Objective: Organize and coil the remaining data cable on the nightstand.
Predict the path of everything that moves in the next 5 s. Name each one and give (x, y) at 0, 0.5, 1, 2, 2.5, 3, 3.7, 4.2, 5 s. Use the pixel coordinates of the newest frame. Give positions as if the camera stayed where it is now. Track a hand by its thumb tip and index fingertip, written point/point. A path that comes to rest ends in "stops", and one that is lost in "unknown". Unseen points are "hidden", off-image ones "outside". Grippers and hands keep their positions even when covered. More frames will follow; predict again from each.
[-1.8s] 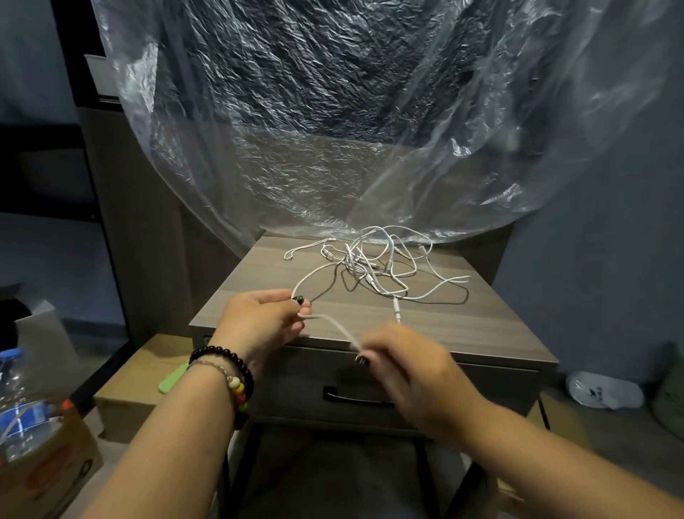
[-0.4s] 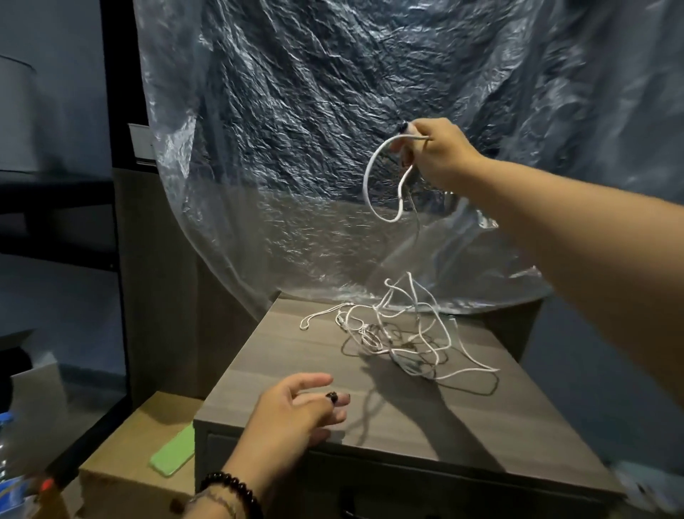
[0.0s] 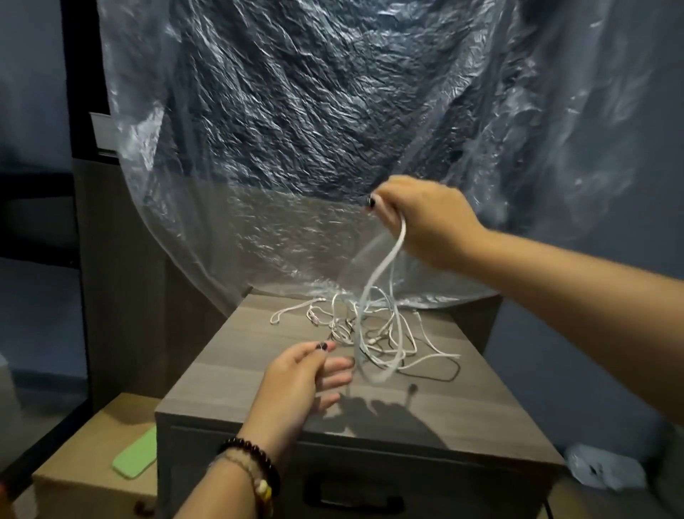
white data cable: (379, 284) (425, 428) (401, 435) (416, 292) (445, 319) (433, 421) (451, 506) (463, 515) outside
left hand: (325, 348)/(341, 346) (399, 381)/(409, 389) (398, 375)/(422, 388) (358, 363)/(353, 329) (455, 455)/(458, 420) (404, 409)/(435, 412) outside outside (368, 455)/(386, 466)
right hand: (372, 197)/(376, 209) outside outside (446, 260)/(439, 257) (481, 313)/(469, 315) (494, 394)/(509, 399) (504, 489)/(521, 516) outside/(484, 444) outside

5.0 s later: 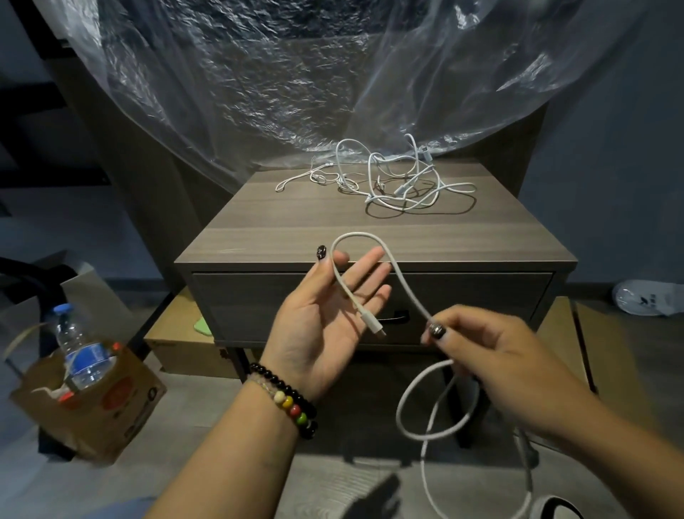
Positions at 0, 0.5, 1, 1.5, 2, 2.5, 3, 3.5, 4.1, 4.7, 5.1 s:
white data cable: (419, 326) (397, 369) (364, 338) (353, 327) (400, 321) (415, 325) (406, 308) (391, 273) (359, 242) (341, 302) (315, 295)
left hand: (340, 255)/(354, 258) (327, 273)/(370, 269) (267, 212)/(293, 228) (300, 206)/(324, 240) (385, 265)/(406, 303) (412, 298)/(421, 339) (362, 273)/(368, 311) (360, 267)/(379, 311) (330, 250)/(343, 282) (325, 242)/(354, 260) (294, 244)/(311, 238)
right hand: (430, 328)/(419, 348) (406, 380)/(391, 393) (396, 376)/(404, 411) (437, 317)/(416, 322) (432, 284)/(419, 279) (446, 278)/(438, 277) (434, 303)/(432, 305) (438, 265)/(438, 280) (438, 259)/(429, 254) (378, 321)/(374, 316) (370, 349)/(338, 323)

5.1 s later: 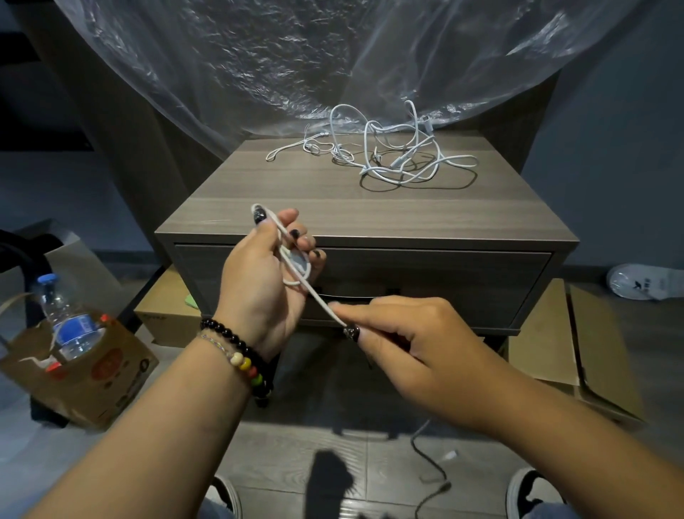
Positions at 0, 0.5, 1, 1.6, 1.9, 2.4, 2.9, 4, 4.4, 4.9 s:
white data cable: (299, 270) (269, 288) (304, 306) (350, 323) (353, 318) (363, 308) (346, 256) (347, 289) (333, 288) (304, 285)
left hand: (278, 215)/(297, 209) (237, 216)/(247, 220) (310, 236)/(326, 254) (365, 282)/(390, 302) (364, 281)/(382, 307) (364, 262)/(391, 326) (328, 239)/(329, 271) (365, 252)/(357, 286) (345, 252)/(347, 278) (282, 233)/(315, 241)
right hand: (355, 328)/(323, 300) (381, 318)/(379, 342) (370, 316)/(363, 320) (388, 286)/(379, 290) (394, 280)/(385, 283) (395, 288)/(394, 290) (427, 265)/(417, 293) (396, 331)/(363, 306) (393, 330)/(361, 300) (353, 347)/(331, 339)

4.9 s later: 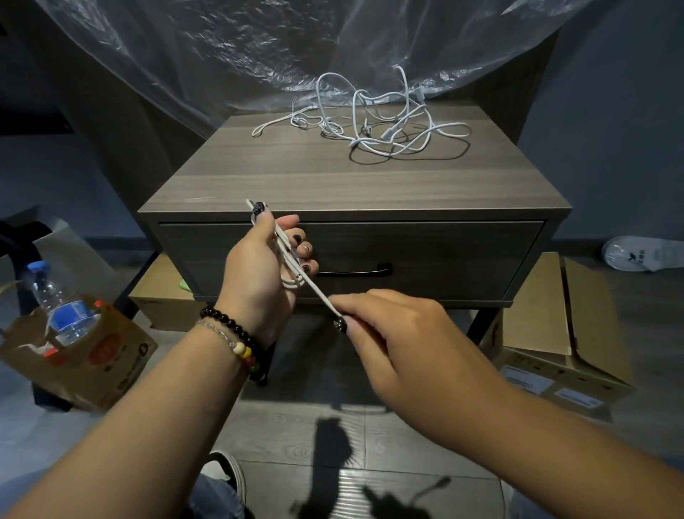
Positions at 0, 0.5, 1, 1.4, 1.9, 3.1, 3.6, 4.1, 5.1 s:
white data cable: (291, 259) (262, 264) (285, 251) (315, 280) (352, 303) (355, 289) (356, 307) (374, 286) (343, 267)
left hand: (268, 207)/(302, 215) (244, 211)/(267, 205) (274, 188)/(312, 211) (314, 220)/(346, 241) (359, 249)/(381, 285) (364, 270)/(392, 300) (372, 268)/(406, 312) (375, 278)/(383, 315) (344, 265)/(339, 300)
right hand: (341, 318)/(320, 312) (329, 343)/(280, 310) (387, 288)/(402, 301) (381, 289)/(388, 286) (395, 268)/(395, 264) (411, 246)/(390, 221) (383, 274)/(364, 252) (411, 269)/(403, 266) (396, 280)/(348, 257)

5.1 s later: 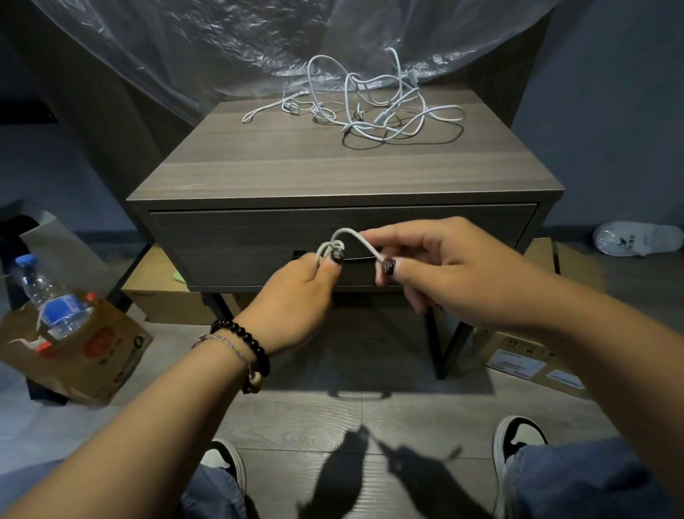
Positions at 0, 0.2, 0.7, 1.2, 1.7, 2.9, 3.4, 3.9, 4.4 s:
white data cable: (337, 251) (317, 236) (321, 264) (311, 254) (280, 244) (316, 278) (350, 283) (350, 300) (350, 296)
left hand: (338, 249)/(334, 285) (314, 228)/(318, 267) (335, 214)/(346, 260) (307, 211)/(321, 238) (258, 189)/(293, 209) (325, 216)/(344, 261) (352, 226)/(385, 281) (365, 252)/(416, 300) (364, 264)/(401, 309)
right hand: (390, 262)/(342, 240) (389, 276)/(335, 230) (383, 291)/(322, 232) (353, 305)/(318, 285) (333, 324)/(294, 313) (363, 281)/(365, 238) (369, 276)/(378, 224) (374, 301)/(359, 259) (379, 269)/(368, 247)

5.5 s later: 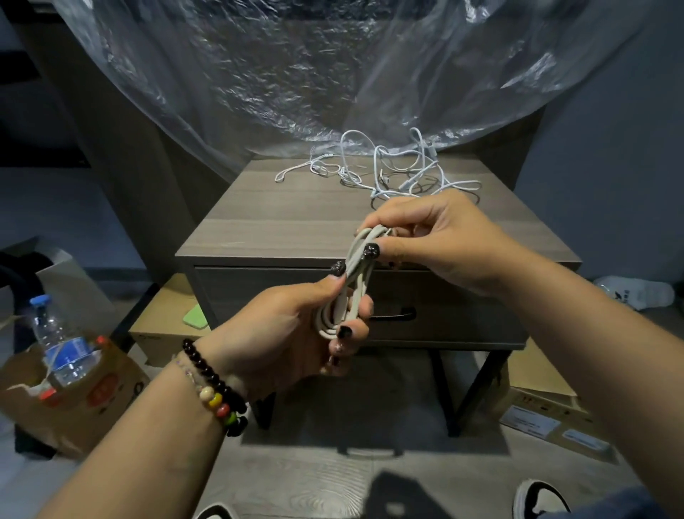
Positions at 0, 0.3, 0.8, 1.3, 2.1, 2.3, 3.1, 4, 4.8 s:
white data cable: (351, 280) (281, 238) (262, 217) (246, 227) (247, 234) (235, 233) (369, 260) (348, 268) (353, 263)
thin white cord tie: (323, 168) (323, 168) (315, 166) (312, 167) (318, 191) (329, 192) (423, 353) (427, 311) (381, 367)
left hand: (349, 279)/(374, 314) (286, 233)/(305, 252) (265, 211)/(288, 230) (252, 217)/(275, 240) (250, 224)/(275, 247) (238, 227)/(267, 246) (371, 276)/(394, 301) (352, 281)/(366, 311) (350, 276)/(371, 309)
right hand: (369, 250)/(355, 229) (313, 203)/(310, 197) (324, 170)/(332, 163) (329, 147)/(324, 154) (339, 171)/(331, 168) (349, 184)/(338, 184) (445, 292)/(417, 300) (494, 269)/(488, 276) (399, 355)/(384, 362)

